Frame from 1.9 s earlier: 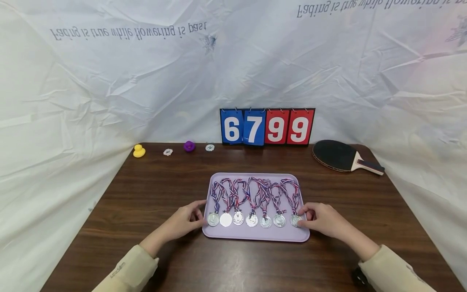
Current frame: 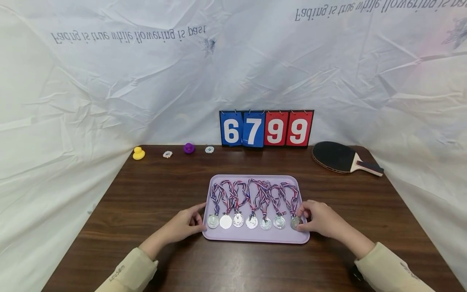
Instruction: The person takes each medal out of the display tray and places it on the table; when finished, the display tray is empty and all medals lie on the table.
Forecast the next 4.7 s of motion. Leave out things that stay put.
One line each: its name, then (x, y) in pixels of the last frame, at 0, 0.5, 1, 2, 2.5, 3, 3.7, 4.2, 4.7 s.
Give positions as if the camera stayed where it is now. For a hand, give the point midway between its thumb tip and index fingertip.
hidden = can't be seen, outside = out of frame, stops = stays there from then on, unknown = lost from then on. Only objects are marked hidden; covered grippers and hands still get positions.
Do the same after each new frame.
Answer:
silver medal with striped ribbon: (296, 221) (297, 222) (302, 211) (319, 192) (319, 209) stops
right hand: (301, 225) (301, 224) (305, 209) (325, 190) (324, 211) (325, 208) (291, 225) stops

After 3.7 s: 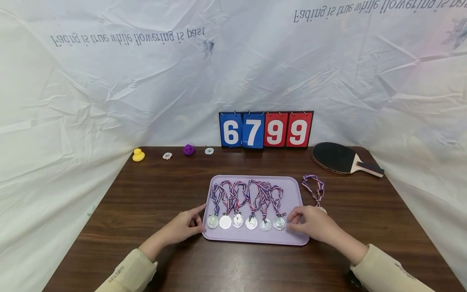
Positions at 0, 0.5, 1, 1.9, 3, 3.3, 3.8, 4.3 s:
silver medal with striped ribbon: (279, 222) (278, 222) (282, 222) (285, 220) (337, 191) (347, 192) (346, 202) (344, 210)
right hand: (291, 227) (284, 227) (288, 226) (289, 221) (345, 192) (354, 193) (354, 205) (352, 214)

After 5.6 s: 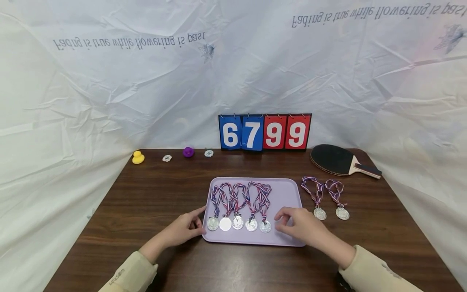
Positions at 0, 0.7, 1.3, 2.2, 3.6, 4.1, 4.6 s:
silver medal with striped ribbon: (266, 225) (265, 226) (266, 226) (270, 215) (354, 201) (362, 201) (363, 217)
right hand: (279, 227) (268, 228) (269, 228) (273, 215) (361, 198) (368, 198) (367, 216)

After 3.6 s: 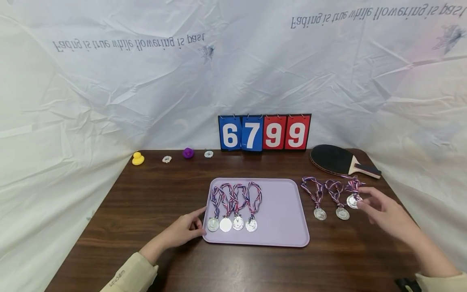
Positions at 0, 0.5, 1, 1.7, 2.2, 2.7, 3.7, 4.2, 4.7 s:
silver medal with striped ribbon: (354, 200) (363, 201) (363, 216) stops
right hand: (361, 197) (368, 198) (367, 215) (371, 220) (361, 211) (321, 214) (263, 228) (258, 227) (255, 228)

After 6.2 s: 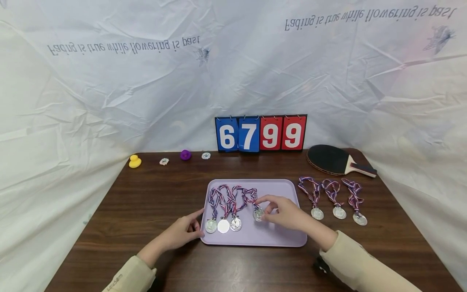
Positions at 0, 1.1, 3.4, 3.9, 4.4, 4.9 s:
silver medal with striped ribbon: (259, 214) (300, 198) (386, 220) (387, 224) stops
right hand: (260, 212) (304, 196) (395, 222) (396, 228) (396, 225) (372, 209)

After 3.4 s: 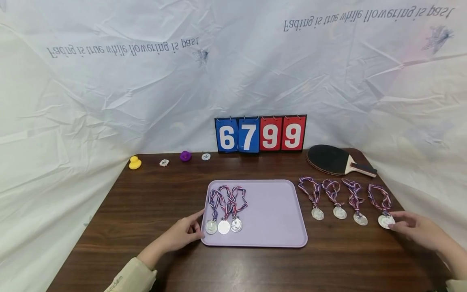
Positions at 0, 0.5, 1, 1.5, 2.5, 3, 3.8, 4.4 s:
right hand: (395, 222) (397, 227) (396, 225) (372, 209) (302, 201) stops

